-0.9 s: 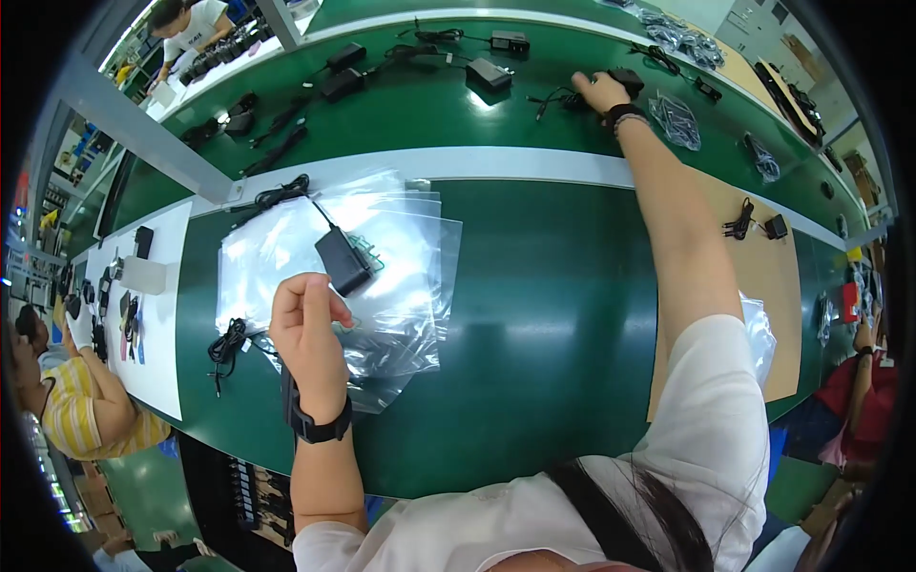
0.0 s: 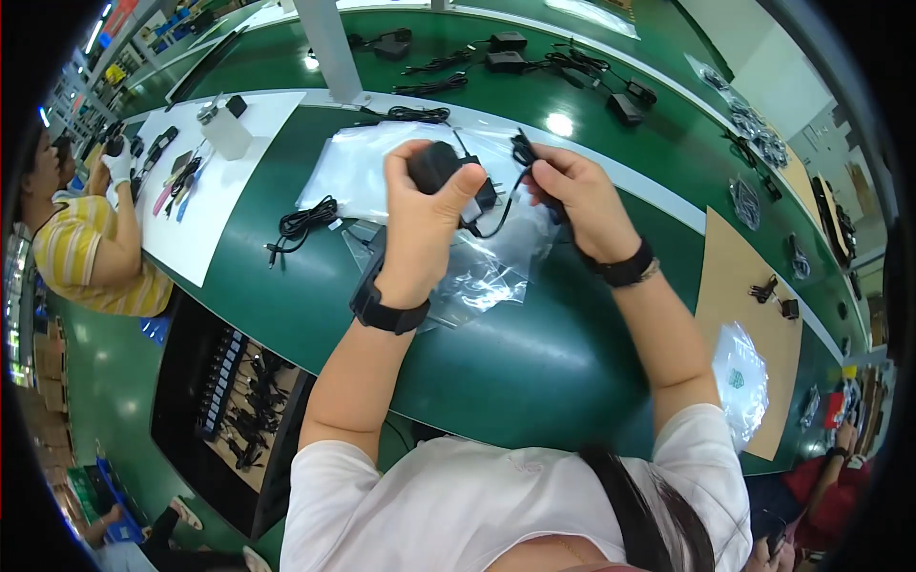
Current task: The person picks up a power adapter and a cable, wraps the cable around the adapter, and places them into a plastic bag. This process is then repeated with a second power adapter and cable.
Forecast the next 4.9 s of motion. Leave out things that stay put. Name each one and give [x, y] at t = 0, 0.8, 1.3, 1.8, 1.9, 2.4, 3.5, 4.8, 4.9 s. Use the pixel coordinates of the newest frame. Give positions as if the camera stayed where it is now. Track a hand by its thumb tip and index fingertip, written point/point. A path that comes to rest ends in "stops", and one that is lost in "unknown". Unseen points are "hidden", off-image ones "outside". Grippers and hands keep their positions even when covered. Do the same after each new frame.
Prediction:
black power adapter with bundled cable: [437, 169] [462, 174] [465, 178] [465, 190] [476, 194] [472, 200] [412, 195] [474, 215] [471, 217]
black power adapter with cable: [624, 109] [624, 109] [624, 109] [624, 109] [624, 109] [624, 109] [624, 109] [816, 275] [811, 283]
left hand: [469, 158]/[431, 143] [484, 165]/[449, 151] [495, 176]/[456, 158] [491, 197]/[456, 170] [495, 201]/[461, 173] [499, 208]/[463, 171] [468, 194]/[415, 158] [472, 205]/[465, 173] [472, 206]/[460, 172]
right hand: [535, 174]/[517, 160] [524, 176]/[497, 164] [517, 180]/[496, 166] [508, 208]/[502, 192] [511, 207]/[507, 197] [505, 215]/[506, 169] [604, 108]/[615, 103] [834, 279]/[832, 278] [827, 290]/[826, 287]

